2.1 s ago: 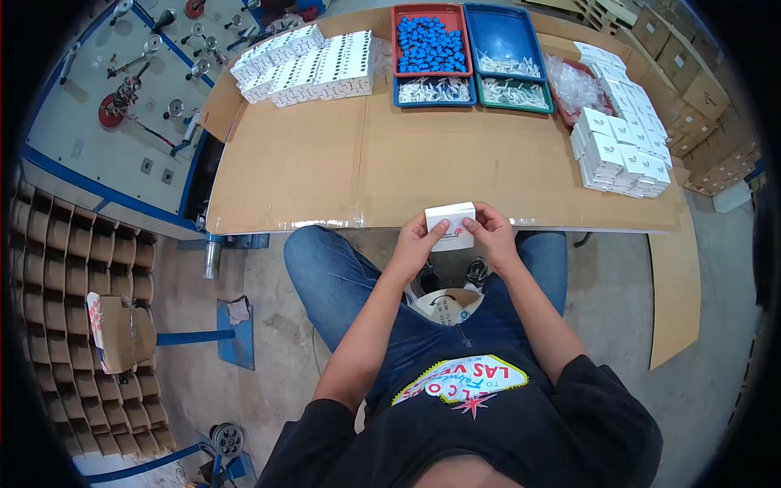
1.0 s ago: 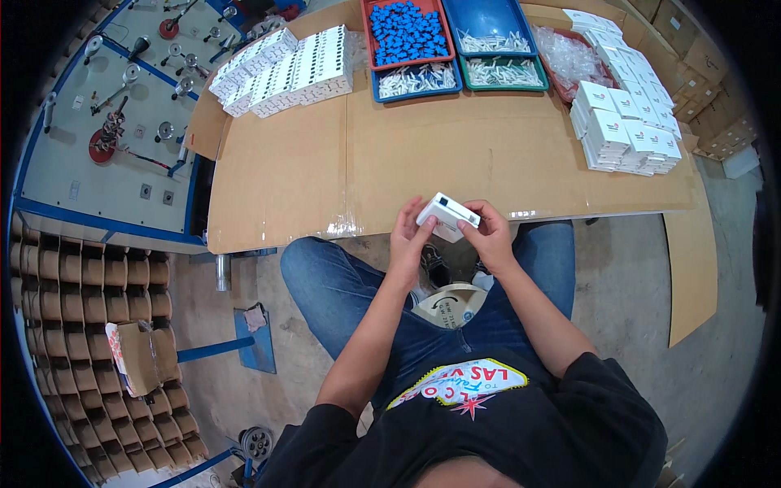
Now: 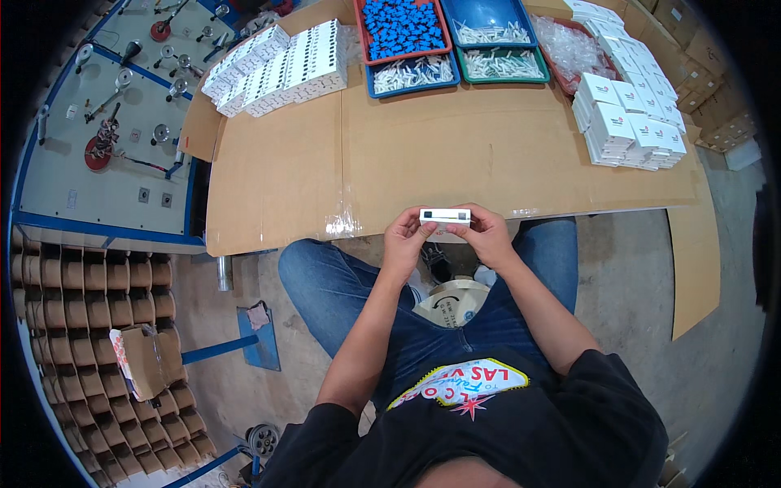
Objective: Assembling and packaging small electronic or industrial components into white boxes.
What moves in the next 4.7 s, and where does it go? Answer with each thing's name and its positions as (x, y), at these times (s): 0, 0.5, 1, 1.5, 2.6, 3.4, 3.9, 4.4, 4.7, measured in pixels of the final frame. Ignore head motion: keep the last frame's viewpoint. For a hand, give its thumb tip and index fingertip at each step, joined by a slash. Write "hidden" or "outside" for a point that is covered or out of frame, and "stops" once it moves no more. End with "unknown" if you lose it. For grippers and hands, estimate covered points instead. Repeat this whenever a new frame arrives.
small white plastic box: (445, 217) (445, 228) (466, 213) (466, 200) (288, 41) hidden hidden hidden hidden
left hand: (434, 223)/(431, 208) (434, 210)/(431, 207) (428, 209)/(432, 209) (328, 161)/(334, 172) (339, 167)/(319, 164) (340, 167)/(320, 163) (329, 171)/(312, 164) (322, 176)/(307, 171) (369, 208)/(344, 198)
right hand: (449, 228)/(448, 213) (451, 215)/(450, 203) (468, 214)/(464, 197) (486, 179)/(467, 185) (287, 43)/(290, 35) (284, 55)/(292, 53) (492, 146)/(488, 165) (642, 157)/(637, 163) (635, 137)/(626, 149)

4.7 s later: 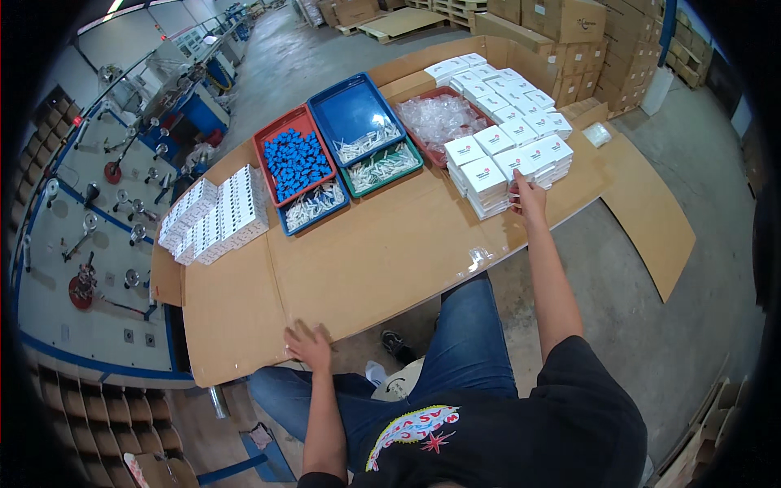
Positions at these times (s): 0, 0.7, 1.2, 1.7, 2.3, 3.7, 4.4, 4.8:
small white plastic box (base): (514, 165) (533, 167) (396, 296) (341, 335) stops
white square box lid: (512, 162) (533, 164) (401, 295) (349, 332) (355, 332) stops
left hand: (313, 327)/(292, 323) (323, 322)/(298, 318) (366, 318)/(361, 294) (338, 321)/(361, 306) (349, 321)/(371, 312) (356, 321)/(349, 303) (370, 336)/(342, 309) (359, 337)/(345, 311)
right hand: (515, 171)/(513, 186) (533, 183)/(531, 184) (420, 291)/(410, 289) (363, 340)/(348, 314) (360, 342)/(352, 313) (366, 326)/(356, 307) (360, 316)/(354, 322) (362, 316)/(353, 325)

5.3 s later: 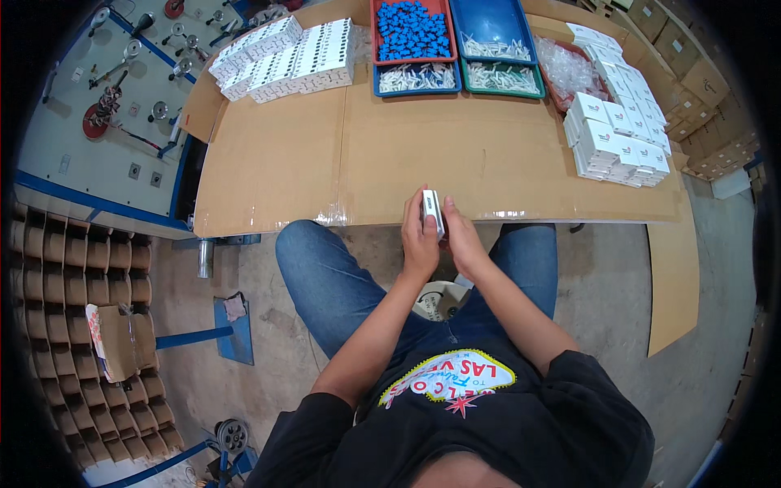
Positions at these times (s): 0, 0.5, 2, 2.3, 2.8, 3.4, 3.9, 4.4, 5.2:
small white plastic box (base): (431, 213) (426, 228) (429, 185) (430, 182) (436, 167) stops
white square box lid: (437, 213) (437, 229) (487, 187) (491, 184) (494, 169) (499, 164) stops
left hand: (433, 214)/(423, 188) (407, 199)/(440, 205) (428, 190)/(406, 171) (429, 195)/(400, 171) (451, 186)/(422, 157) (458, 187)/(423, 157) (458, 189)/(425, 159) (456, 185)/(423, 158) (454, 178)/(422, 154)
right hand: (449, 201)/(429, 215) (428, 255)/(430, 205) (488, 187)/(490, 174) (485, 169)/(480, 145) (496, 192)/(495, 173) (584, 80)/(581, 77) (591, 82)/(585, 77) (598, 75)/(607, 75) (606, 79)/(598, 72)

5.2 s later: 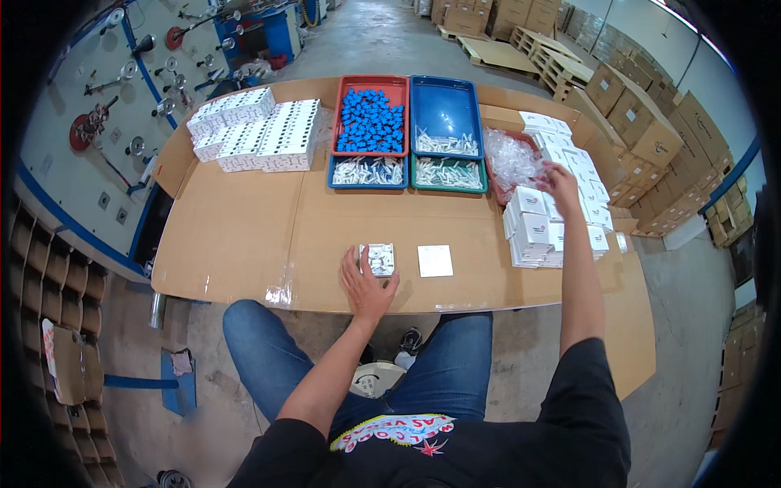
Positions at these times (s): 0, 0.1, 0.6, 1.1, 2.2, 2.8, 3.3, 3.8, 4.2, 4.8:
small clear plastic bag: (542, 174) (503, 214) (371, 311) (370, 309) (370, 308) (370, 318) (372, 319) (375, 322) (371, 312) (366, 301)
left hand: (394, 272)/(365, 249) (390, 275)/(370, 255) (360, 304)/(364, 306) (361, 299)/(362, 297) (360, 302)/(349, 295) (378, 329)/(372, 304) (380, 327)/(377, 311) (383, 329)/(386, 311) (380, 316)/(378, 305) (374, 298)/(375, 299)
right hand: (549, 170)/(543, 163) (509, 211)/(499, 205) (384, 313)/(380, 305) (388, 312)/(382, 310) (385, 310)/(382, 310) (389, 318)/(378, 315) (383, 312)/(371, 310) (385, 311)/(371, 315) (402, 294)/(386, 295) (452, 188)/(455, 200)

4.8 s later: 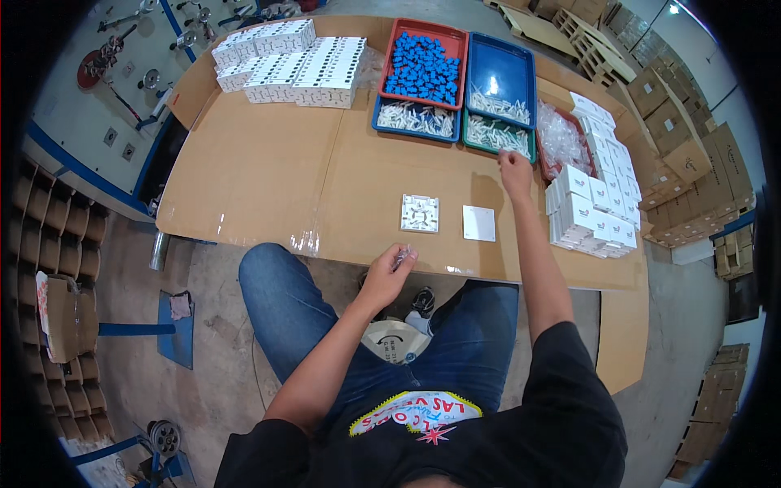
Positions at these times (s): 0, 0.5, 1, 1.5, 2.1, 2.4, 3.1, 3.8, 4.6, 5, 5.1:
small clear plastic bag: (403, 256) (407, 250) (404, 248) (392, 250) (402, 252) (403, 249) (406, 251) (395, 245) stops
small white plastic part: hidden hidden hidden (483, 143) (405, 235) (405, 239) hidden hidden hidden hidden hidden
small white plastic part: hidden hidden hidden hidden hidden hidden hidden hidden (489, 99) (478, 126) (456, 165)
left hand: (414, 255)/(412, 255) (408, 246)/(417, 252) (401, 240)/(415, 247) (391, 235)/(411, 243) (396, 236)/(418, 243) (395, 234)/(416, 243) (399, 237)/(417, 245) (383, 230)/(403, 233) stops
right hand: (500, 152)/(501, 165) (508, 144)/(505, 141) (500, 144)/(501, 141) (493, 143)/(492, 143) (414, 235)/(411, 233) (413, 229)/(406, 232) (398, 229)/(399, 241) (480, 123)/(480, 122) (495, 104)/(491, 101) (480, 126)/(481, 122) (460, 162)/(460, 157)

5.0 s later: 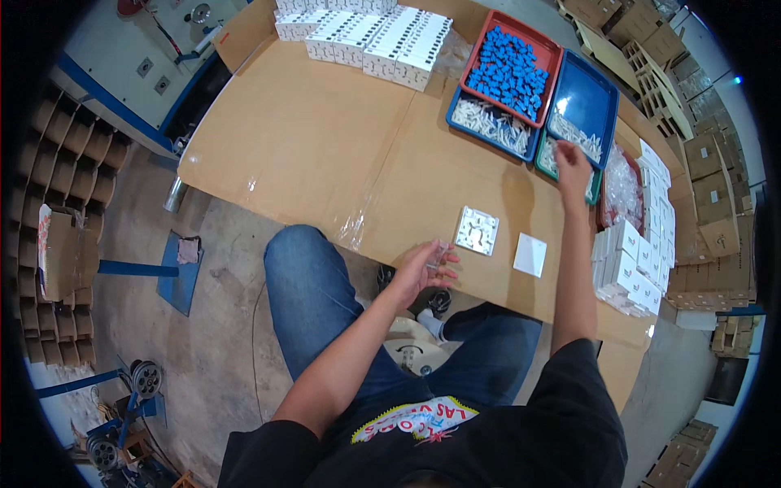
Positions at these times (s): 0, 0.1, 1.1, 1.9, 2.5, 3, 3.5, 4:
small clear plastic bag: (437, 256) (436, 256) (457, 278) (452, 276) (450, 265) (441, 255) (438, 259) (442, 254)
small white plastic part: (553, 149) (524, 185) (462, 278) (454, 274) hidden hidden hidden hidden
small white plastic part: hidden hidden hidden hidden hidden hidden (515, 126) (457, 237)
left hand: (435, 239)/(453, 248) (433, 237)/(453, 248) (456, 259)/(469, 270) (453, 255)/(468, 264) (447, 250)/(461, 258) (439, 240)/(455, 248) stops
right hand: (555, 150)/(557, 146) (529, 184)/(530, 179) (473, 269)/(470, 267) (464, 261)/(460, 262) (472, 244)/(465, 243) (518, 135)/(517, 132) (515, 132)/(514, 127) (460, 238)/(462, 229)

